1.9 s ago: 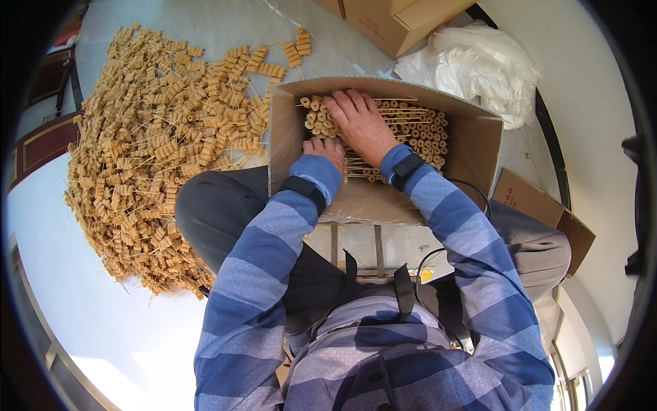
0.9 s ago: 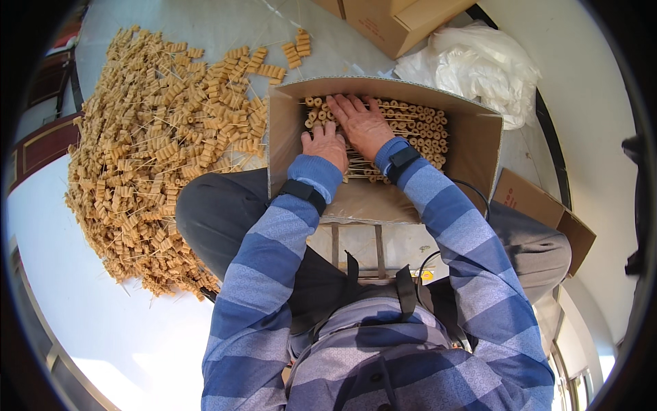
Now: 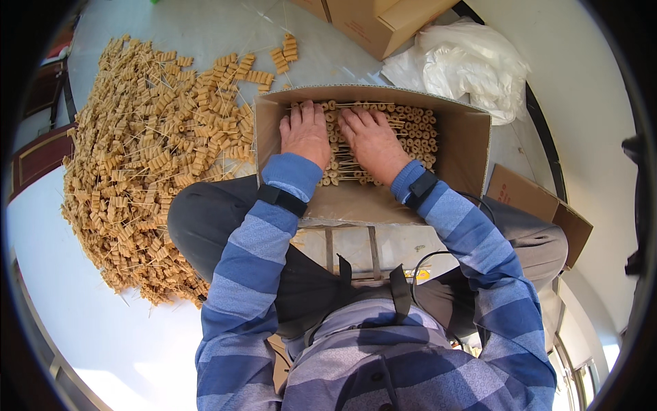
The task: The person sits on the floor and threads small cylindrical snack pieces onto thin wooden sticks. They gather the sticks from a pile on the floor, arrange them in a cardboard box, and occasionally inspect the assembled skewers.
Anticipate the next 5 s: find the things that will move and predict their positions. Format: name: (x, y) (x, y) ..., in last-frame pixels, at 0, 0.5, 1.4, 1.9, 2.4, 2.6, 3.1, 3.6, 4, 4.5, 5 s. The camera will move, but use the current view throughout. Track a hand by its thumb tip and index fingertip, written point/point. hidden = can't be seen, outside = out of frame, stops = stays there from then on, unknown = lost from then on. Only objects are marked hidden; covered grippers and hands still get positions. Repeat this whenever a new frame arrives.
left hand: (318, 141)/(317, 108) (318, 139)/(324, 111) (271, 119)/(262, 126) (269, 119)/(261, 127) (272, 116)/(264, 122) (272, 120)/(267, 125) (281, 122)/(269, 121) (271, 134)/(268, 131) (277, 122)/(270, 119) (272, 130)/(271, 125) (284, 124)/(275, 122)
right hand: (353, 139)/(342, 116) (353, 137)/(345, 116) (338, 137)/(338, 127) (317, 139)/(311, 112) (311, 139)/(304, 114) (305, 139)/(294, 117) (304, 138)/(299, 112) (328, 146)/(328, 118) (356, 154)/(353, 131) (368, 153)/(374, 125) (354, 147)/(352, 127)

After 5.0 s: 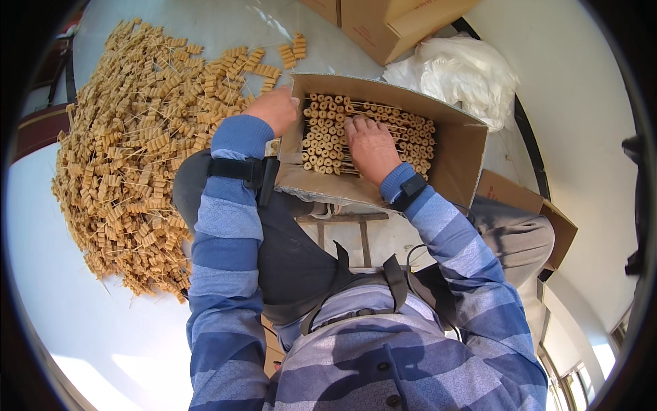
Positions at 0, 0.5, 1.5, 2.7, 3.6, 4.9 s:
open cardboard box of skewers: (381, 143) (380, 140) (379, 142) (372, 139) (370, 142) (372, 157)
left hand: (294, 110)/(284, 109) (295, 108)/(287, 108) (216, 272)/(213, 263) (248, 294)/(247, 292) (241, 269)/(241, 267) (172, 289)/(169, 287)
right hand: (356, 140)/(354, 122) (344, 136)/(342, 119) (359, 184)/(358, 170) (363, 190)/(350, 179) (348, 188)/(349, 178) (337, 196)/(342, 180)

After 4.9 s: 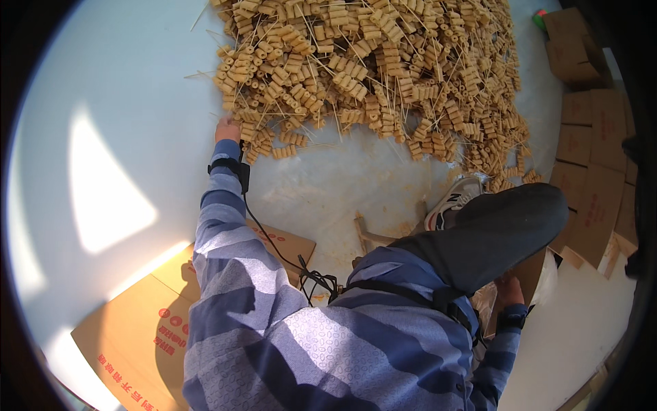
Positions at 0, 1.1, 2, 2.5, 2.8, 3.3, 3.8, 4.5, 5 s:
bunch of snack skewers: hidden (349, 122) (495, 187) (509, 216) (519, 225) (508, 210) (508, 211) (502, 205) (504, 204)
left hand: (236, 121)/(230, 113) (359, 152)/(351, 156) (487, 224)/(479, 235) (488, 255)/(476, 259) (429, 190)/(425, 183) (241, 149)/(223, 152) (237, 130)/(223, 128) (266, 143)/(258, 135) (355, 185)/(350, 185)
right hand: (496, 276)/(499, 270) (494, 272)/(498, 269) (502, 218)/(489, 197) (501, 235)/(480, 223) (515, 212)/(499, 214) (506, 199)/(491, 201) (505, 201)/(491, 203) (497, 199)/(483, 201) (496, 201)/(482, 203)

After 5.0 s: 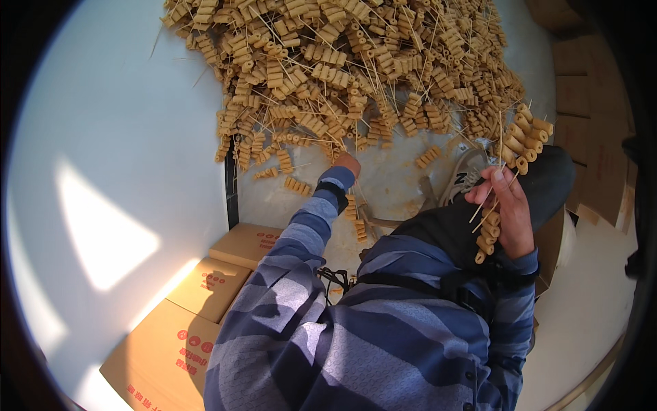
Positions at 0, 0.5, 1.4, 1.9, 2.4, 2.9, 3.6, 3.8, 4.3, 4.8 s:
bunch of snack skewers: (508, 173) (507, 172) (505, 169) (503, 170) (507, 171) (507, 172) (509, 170) (509, 169) (507, 169) (541, 205)
left hand: (355, 172)/(351, 173) (278, 128)/(260, 130) (277, 145)/(268, 141) (250, 146)/(229, 148) (262, 154)/(247, 151) (247, 149)/(229, 152) (251, 144)/(240, 155) (249, 142)/(254, 152) (293, 139)/(294, 146) (366, 134)/(368, 136)
right hand: (499, 170)/(484, 174) (500, 170)/(486, 175) (497, 169)/(486, 176) (493, 168)/(480, 176) (496, 170)/(484, 178) (496, 171)/(485, 179) (496, 172)/(482, 180) (495, 173)/(480, 181) (492, 173)/(479, 182) (529, 211)/(516, 215)

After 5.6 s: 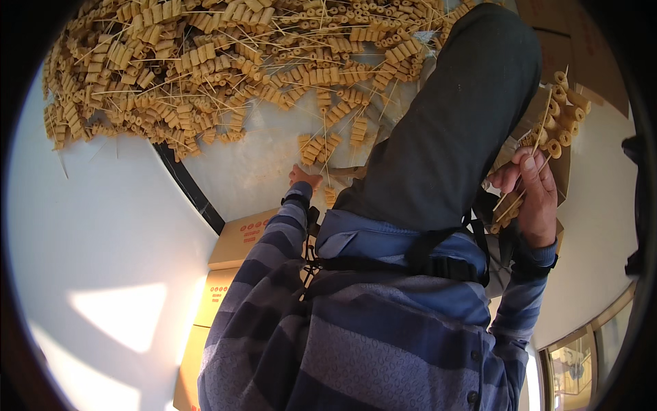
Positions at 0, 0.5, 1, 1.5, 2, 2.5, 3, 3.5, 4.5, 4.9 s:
bunch of snack skewers: (541, 149) (537, 150) (538, 146) (535, 150) (535, 144) (534, 136) (535, 143) (536, 144) (518, 158) (521, 162)
left hand: (317, 175)/(294, 169) (315, 168)/(294, 162) (313, 127)/(291, 115) (317, 130)/(304, 109) (288, 125)/(270, 122) (301, 98)/(281, 106) (314, 135)/(291, 117) (329, 124)/(325, 121) (385, 129)/(416, 121) (475, 222)/(510, 223)
right hand: (529, 153)/(514, 156) (524, 156)/(508, 160) (519, 152)/(504, 156) (518, 156)/(504, 159) (520, 150)/(505, 152) (521, 143)/(506, 146) (519, 150)/(504, 151) (522, 151)/(508, 153) (520, 164)/(492, 173) (518, 171)/(487, 164)

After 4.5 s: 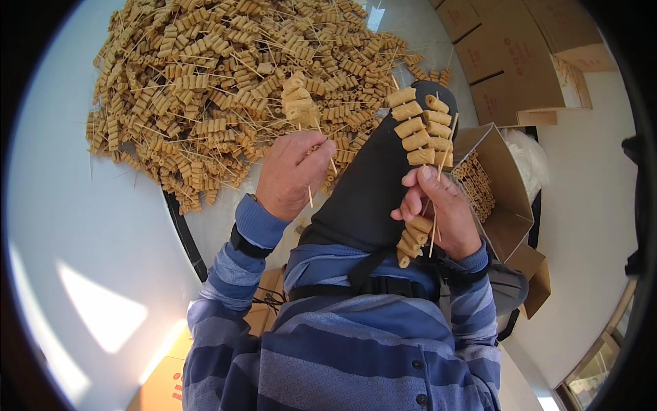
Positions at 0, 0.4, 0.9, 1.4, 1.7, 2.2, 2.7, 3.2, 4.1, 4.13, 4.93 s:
bunch of snack skewers: (425, 162) (423, 160) (452, 168) (457, 171) (459, 173) (451, 173) (453, 176) (439, 170) (431, 171) (430, 171) (409, 172)
left hand: (321, 161)/(333, 146) (401, 221)/(429, 210) (417, 243)/(441, 228) (427, 186)/(397, 131) (446, 183)/(433, 139) (434, 148)/(428, 127) (425, 123)/(430, 95) (418, 116)/(425, 94) (395, 119)/(431, 119) (394, 122)/(428, 119) (369, 112)/(402, 101)
right hand: (429, 167)/(407, 181) (427, 171)/(397, 172) (448, 190)/(435, 186) (440, 189)/(432, 182) (440, 196)/(431, 191) (440, 198)/(420, 192) (445, 211)/(416, 213) (431, 204)/(406, 203) (430, 195)/(406, 199) (429, 196)/(404, 200) (426, 198)/(393, 202)

